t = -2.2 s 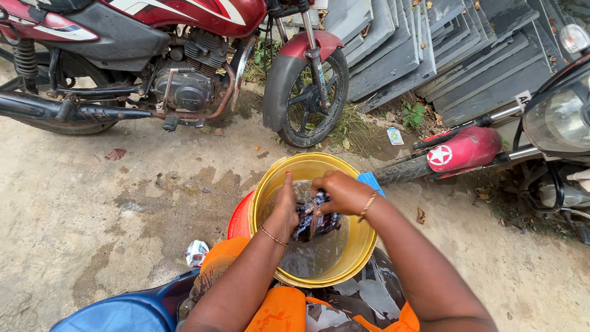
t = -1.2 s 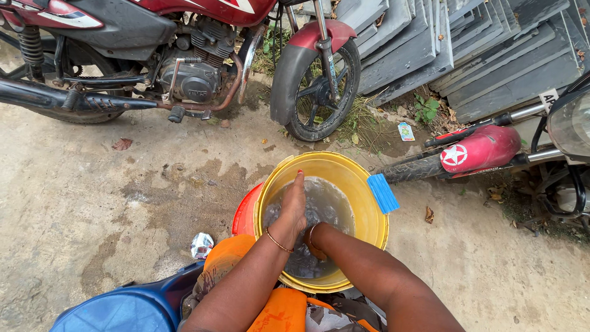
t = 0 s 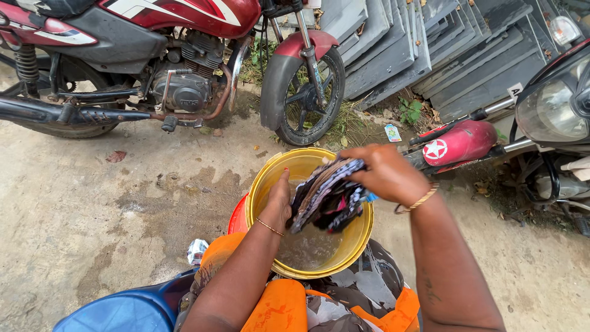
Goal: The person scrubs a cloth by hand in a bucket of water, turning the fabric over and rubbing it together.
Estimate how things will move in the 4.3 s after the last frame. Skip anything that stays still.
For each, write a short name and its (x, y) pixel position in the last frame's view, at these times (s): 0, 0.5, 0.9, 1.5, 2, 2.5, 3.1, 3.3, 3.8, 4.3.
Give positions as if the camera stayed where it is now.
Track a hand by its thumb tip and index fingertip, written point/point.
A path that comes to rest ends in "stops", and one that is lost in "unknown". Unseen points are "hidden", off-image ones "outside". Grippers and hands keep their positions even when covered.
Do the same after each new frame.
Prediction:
dark striped cloth: (327, 194) (336, 164) (315, 201) (308, 201) (302, 214) (314, 191) (297, 227) (293, 237) (298, 233) (318, 199)
left hand: (285, 170)/(292, 177) (293, 162)/(316, 163) (299, 176)/(290, 175) (307, 177)/(298, 177) (287, 168)/(288, 185) (282, 168)/(287, 184) (279, 162)/(287, 176) (282, 162)/(288, 175) (294, 172)/(291, 173) (313, 204)/(313, 180)
right hand: (352, 180)/(343, 157) (379, 146)/(363, 116) (332, 201)/(326, 187) (303, 220)/(318, 161) (308, 209)/(308, 200) (328, 183)/(328, 171) (297, 212)/(297, 211) (295, 229)/(293, 223) (297, 222)/(297, 217) (320, 182)/(319, 167)

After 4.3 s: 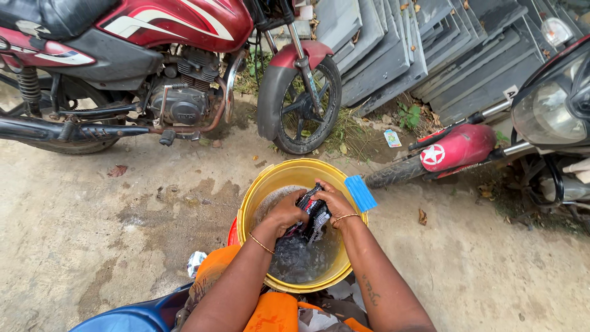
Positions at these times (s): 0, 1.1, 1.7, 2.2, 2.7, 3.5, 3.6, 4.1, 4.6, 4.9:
dark striped cloth: (313, 214) (302, 206) (302, 205) (301, 212) (307, 216) (301, 226) (302, 226) (311, 192) (335, 140) (308, 201)
left hand: (307, 219)/(307, 194) (295, 192)/(297, 183) (295, 197)/(288, 183) (308, 202)/(305, 183) (296, 236)/(295, 221) (284, 215)/(277, 204) (288, 206)/(276, 200) (312, 131)/(299, 128) (316, 75)/(312, 76) (303, 164)/(301, 162)
right hand: (314, 196)/(313, 181) (311, 203)/(315, 185) (319, 201)/(326, 187) (305, 206)/(300, 194) (329, 198)/(322, 190) (332, 220)/(339, 196) (331, 220)/(337, 200) (368, 153)/(373, 138) unknown

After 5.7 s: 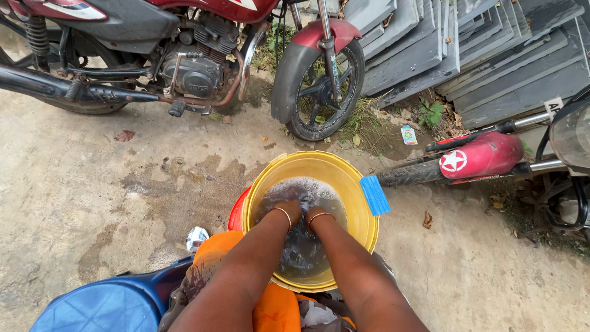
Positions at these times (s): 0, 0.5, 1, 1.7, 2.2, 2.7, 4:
dark striped cloth: (301, 235) (297, 224) (345, 193) (337, 204) (310, 225) (304, 239) (323, 209)
left hand: (294, 214)/(294, 209) (298, 189)/(301, 187) (359, 124)/(354, 120) (347, 151)/(341, 151) (302, 204)/(301, 200) (293, 220)/(294, 214) (313, 186)/(318, 191)
right hand: (315, 228)/(314, 223) (330, 209)/(325, 201) (401, 167)/(394, 159) (373, 191)/(361, 164) (323, 218)/(319, 214) (320, 230)/(318, 226) (347, 181)/(339, 181)

